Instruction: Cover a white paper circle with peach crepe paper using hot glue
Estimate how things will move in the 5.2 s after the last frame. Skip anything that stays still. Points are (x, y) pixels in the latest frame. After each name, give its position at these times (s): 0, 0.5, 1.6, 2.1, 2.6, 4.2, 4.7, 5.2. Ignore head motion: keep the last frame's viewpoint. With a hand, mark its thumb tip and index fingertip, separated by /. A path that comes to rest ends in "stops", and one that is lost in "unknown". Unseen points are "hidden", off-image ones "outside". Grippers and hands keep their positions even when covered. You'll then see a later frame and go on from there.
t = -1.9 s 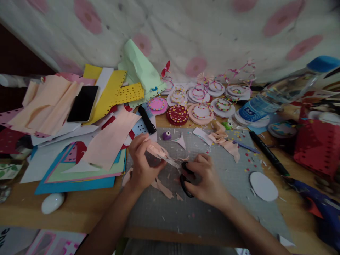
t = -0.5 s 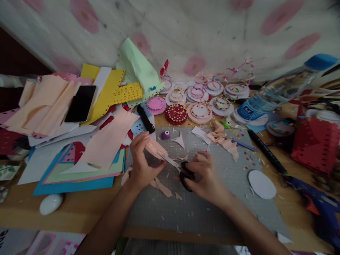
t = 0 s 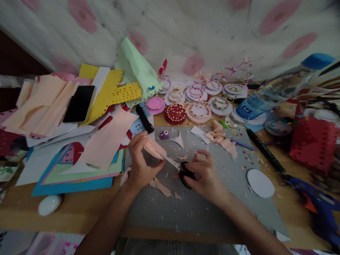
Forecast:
peach crepe-covered paper circle: (155, 148) (155, 149) (159, 167) (159, 168) (138, 201) (157, 205) (115, 217) (70, 231)
black-handled scissors: (178, 168) (178, 169) (196, 151) (199, 144) (208, 144) (208, 149) stops
peach crepe paper offcuts: (161, 186) (161, 186) (161, 186) (161, 186) (161, 186) (161, 186) (139, 174) (160, 196)
left hand: (164, 156)/(149, 137) (167, 158)/(152, 141) (138, 143)/(165, 146) (151, 152)/(160, 151) (133, 197)/(153, 172) (146, 191)/(150, 177) unknown
right hand: (182, 172)/(191, 179) (182, 175)/(190, 182) (191, 157)/(190, 158) (198, 149)/(200, 148) (208, 154)/(213, 154) (180, 228)/(186, 198) (150, 181)/(154, 158) (165, 186)/(152, 189)

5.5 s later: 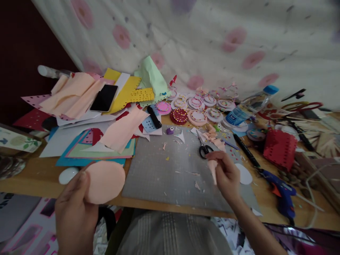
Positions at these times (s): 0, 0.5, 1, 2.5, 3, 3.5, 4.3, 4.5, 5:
peach crepe-covered paper circle: (105, 181) (120, 180) (127, 166) (186, 173) (185, 175) (186, 186) (184, 202) (186, 210) (187, 202)
blue hot glue gun: (281, 189) (281, 189) (281, 189) (282, 187) (309, 189) (247, 172) (226, 168) stops
peach crepe paper offcuts: (213, 169) (174, 197) hidden hidden hidden hidden hidden hidden hidden
left hand: (91, 168)/(92, 165) (106, 167)/(109, 161) (115, 154)/(117, 150) (176, 171)/(174, 157) (184, 165)/(192, 161) (173, 162)/(195, 166) (188, 192)/(185, 184) (190, 203)/(188, 190) (188, 185)/(188, 186)
right hand: (214, 161)/(207, 160) (173, 181)/(172, 184) (219, 239)/(206, 230) (268, 188)/(288, 196) (292, 191)/(290, 197) (227, 180)/(238, 176) (211, 186)/(211, 173) (194, 188)/(193, 195) (196, 179)/(197, 185)

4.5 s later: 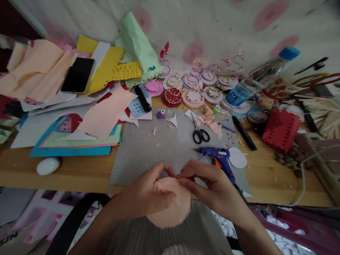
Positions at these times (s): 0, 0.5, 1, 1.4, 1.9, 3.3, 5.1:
peach crepe-covered paper circle: (169, 203) (169, 195) (169, 195) (170, 198) (172, 195) (169, 172) (165, 164)
left hand: (174, 195)/(174, 180) (172, 176)/(173, 177) (170, 176)/(178, 168) (168, 165)/(178, 173) (172, 178)/(179, 166) (169, 172)/(166, 161) (48, 207)/(49, 209)
right hand: (178, 180)/(177, 187) (181, 170)/(182, 176) (182, 175)/(178, 174) (182, 168)/(182, 178) (180, 171)/(175, 172) (193, 170)/(194, 174) (168, 164)/(176, 149)

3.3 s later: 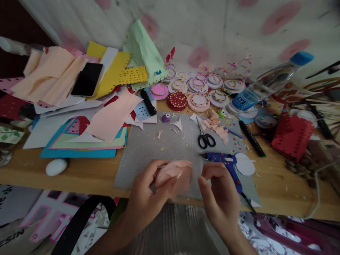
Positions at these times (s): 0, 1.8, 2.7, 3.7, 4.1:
peach crepe-covered paper circle: (175, 177) (170, 168) (160, 177) (144, 168) (146, 167)
black-handled scissors: (204, 135) (204, 135) (204, 135) (193, 194) (171, 195)
left hand: (175, 177)/(172, 166) (56, 207)/(57, 209) (162, 186)/(162, 162) (120, 150)/(134, 157) (126, 142)/(136, 154)
right hand: (200, 177)/(202, 181) (172, 169)/(181, 153) (219, 146)/(217, 145) (196, 201)/(199, 182) (185, 204)/(186, 202)

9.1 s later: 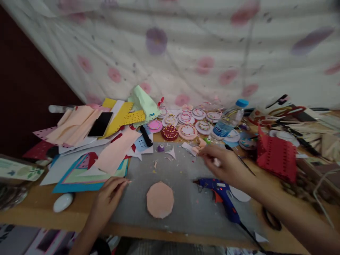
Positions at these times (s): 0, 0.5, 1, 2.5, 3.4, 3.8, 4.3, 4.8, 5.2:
peach crepe-covered paper circle: (160, 200) (160, 200) (160, 200) (166, 227) (157, 209) (158, 211) (158, 211) (157, 216) (158, 212)
black utility knife: (146, 136) (140, 133) (160, 157) (174, 185) (182, 232) (190, 227) (189, 223) (194, 205) (193, 209)
left hand: (128, 184)/(129, 182) (98, 209)/(97, 213) unknown
right hand: (206, 157)/(200, 157) (134, 140)/(137, 135) (161, 165)/(155, 168) (168, 205)/(171, 198) (204, 245)/(181, 224) (209, 239)/(188, 216) (208, 237)/(188, 214) (210, 232)/(193, 207) (209, 225)/(195, 201)

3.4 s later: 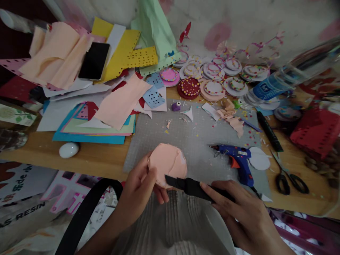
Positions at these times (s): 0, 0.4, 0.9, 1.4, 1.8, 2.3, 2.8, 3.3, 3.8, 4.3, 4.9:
peach crepe-covered paper circle: (167, 166) (167, 167) (167, 167) (167, 172) (168, 168) (171, 181) (166, 163) (170, 163) (164, 151) (167, 152) (179, 175)
black utility knife: (195, 188) (204, 185) (203, 181) (212, 167) (210, 170) (194, 155) (187, 173) (188, 182) (222, 172) (218, 168) (199, 152)
left hand: (164, 164)/(166, 156) (160, 165)/(166, 157) (159, 165)/(163, 154) (155, 167)/(160, 154) (155, 168)/(159, 153) (173, 189)/(174, 171) (160, 168)/(170, 155) (164, 170)/(174, 157) (172, 169)/(175, 143) (169, 166)/(164, 137) (173, 159)/(174, 156)
right hand: (221, 202)/(201, 185) (225, 197)/(210, 178) (225, 196)/(209, 177) (228, 192)/(217, 171) (227, 186)/(219, 165) (189, 174)/(189, 158) (202, 192)/(191, 169) (209, 203)/(192, 179) (228, 192)/(220, 172) (216, 182)/(214, 168) (195, 164)/(195, 152)

